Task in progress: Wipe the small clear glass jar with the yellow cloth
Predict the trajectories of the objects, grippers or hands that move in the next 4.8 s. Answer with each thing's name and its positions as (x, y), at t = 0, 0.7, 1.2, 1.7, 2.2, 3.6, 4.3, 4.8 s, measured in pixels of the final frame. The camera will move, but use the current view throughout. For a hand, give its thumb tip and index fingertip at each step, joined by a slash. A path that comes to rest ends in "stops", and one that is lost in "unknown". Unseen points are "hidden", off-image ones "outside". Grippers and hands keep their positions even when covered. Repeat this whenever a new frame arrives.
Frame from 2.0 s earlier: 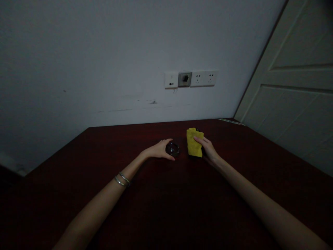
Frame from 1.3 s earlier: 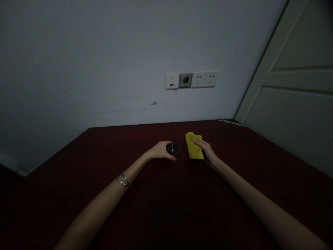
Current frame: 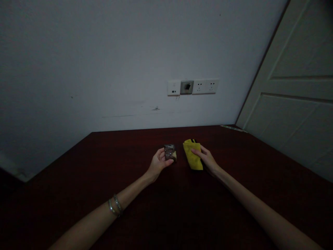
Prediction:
small clear glass jar: (171, 153) (174, 158) (174, 159) (172, 158) (174, 139) (171, 141) (171, 139) (174, 141)
yellow cloth: (193, 155) (181, 148) (177, 151) (174, 150) (176, 132) (181, 136) (185, 135) (184, 133)
left hand: (173, 161)/(169, 150) (177, 166)/(171, 153) (177, 166)/(172, 154) (176, 164)/(169, 152) (179, 144)/(172, 135) (176, 147)/(171, 138) (175, 145)/(169, 137) (177, 149)/(171, 138)
right hand: (192, 149)/(190, 146) (188, 154)/(178, 141) (186, 155)/(170, 147) (183, 155)/(169, 145) (185, 140)/(172, 126) (189, 141)/(174, 129) (193, 141)/(178, 129) (192, 138)/(177, 126)

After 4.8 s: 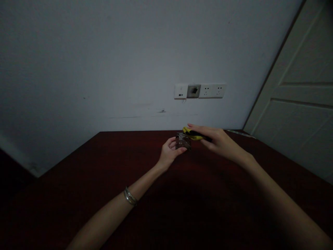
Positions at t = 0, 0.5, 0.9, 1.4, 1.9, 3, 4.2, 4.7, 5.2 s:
yellow cloth: (194, 134) (191, 142) (196, 135) (192, 135) (192, 145) (193, 140) (193, 134) (181, 146) (181, 146)
right hand: (201, 139)/(187, 126) (203, 146)/(183, 139) (204, 141)/(188, 130) (201, 140)/(187, 129) (202, 148)/(184, 140) (192, 143)/(185, 132) (196, 138)/(187, 130) (189, 150)/(175, 142) (190, 152)/(176, 143)

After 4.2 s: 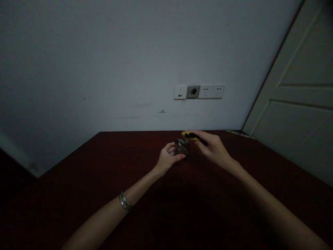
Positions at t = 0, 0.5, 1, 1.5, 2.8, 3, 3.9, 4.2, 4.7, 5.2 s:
small clear glass jar: (182, 147) (177, 147) (178, 140) (178, 137) (182, 149) (179, 150) (181, 148) (178, 147) (178, 146) (179, 142)
yellow cloth: (191, 136) (179, 148) (179, 148) (180, 146) (188, 139) (184, 143) (184, 140) (182, 146) (184, 141) (192, 140)
left hand: (185, 157)/(178, 145) (184, 155)/(176, 144) (184, 153)/(175, 141) (183, 151)/(175, 139) (187, 161)/(177, 143) (187, 157)/(177, 140) (187, 157)/(178, 142) (185, 153)/(178, 142) (184, 154)/(177, 141) (183, 150)/(177, 139)
right hand: (194, 140)/(185, 132) (187, 152)/(173, 145) (188, 154)/(174, 145) (190, 151)/(175, 144) (194, 144)/(183, 134) (191, 150)/(176, 142) (192, 147)/(180, 137) (191, 152)/(176, 144) (193, 148)/(180, 138) (195, 141)/(186, 131)

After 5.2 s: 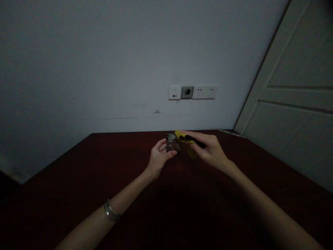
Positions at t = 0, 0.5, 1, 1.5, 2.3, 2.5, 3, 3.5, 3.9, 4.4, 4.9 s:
small clear glass jar: (173, 143) (174, 144) (179, 146) (175, 146) (175, 148) (174, 148) (174, 149) (174, 150) (173, 149) (170, 147) (173, 150)
yellow cloth: (186, 141) (186, 142) (186, 137) (184, 141) (183, 142) (183, 142) (181, 140) (183, 143) (184, 144) (181, 146) (184, 145)
left hand: (177, 152)/(171, 140) (178, 151)/(173, 141) (179, 154)/(177, 144) (176, 147)/(176, 145) (180, 165)/(175, 140) (180, 164)/(175, 141) (180, 164)/(173, 141) (180, 165)/(173, 140) (180, 164)/(173, 140) (177, 160)/(171, 139) (180, 165)/(173, 140)
right hand: (189, 142)/(180, 132) (189, 142)/(180, 133) (187, 139)/(181, 129) (176, 164)/(181, 128) (175, 156)/(177, 132) (175, 156)/(176, 131) (181, 144)/(176, 133) (182, 141)/(177, 133) (184, 148)/(178, 136) (181, 149)/(176, 136) (183, 143)/(178, 138)

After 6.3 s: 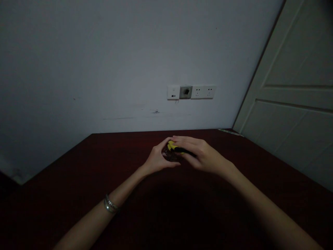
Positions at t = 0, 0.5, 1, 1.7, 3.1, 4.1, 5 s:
small clear glass jar: (169, 153) (167, 152) (168, 152) (168, 140) (167, 149) (171, 147) (170, 144)
left hand: (180, 164)/(174, 137) (178, 163)/(172, 137) (179, 162)/(174, 137) (176, 157)/(170, 135) (180, 160)/(172, 136) (179, 156)/(172, 137) (178, 154)/(173, 138)
right hand: (182, 153)/(170, 146) (180, 157)/(168, 150) (180, 153)/(167, 145) (181, 156)/(169, 145) (182, 154)/(171, 145) (182, 151)/(172, 140) (183, 149)/(175, 138)

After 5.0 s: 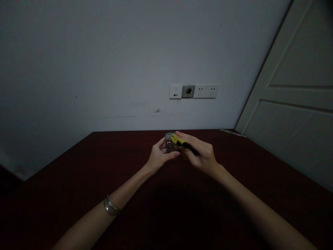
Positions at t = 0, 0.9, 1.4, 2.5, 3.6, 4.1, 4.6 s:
left hand: (179, 154)/(174, 138) (182, 159)/(179, 145) (178, 151)/(175, 140) (177, 152)/(175, 140) stops
right hand: (185, 149)/(176, 137) (187, 141)/(182, 132) (187, 150)/(176, 140) (184, 145)/(176, 134) (183, 149)/(171, 141) (185, 151)/(169, 144) (187, 151)/(172, 141)

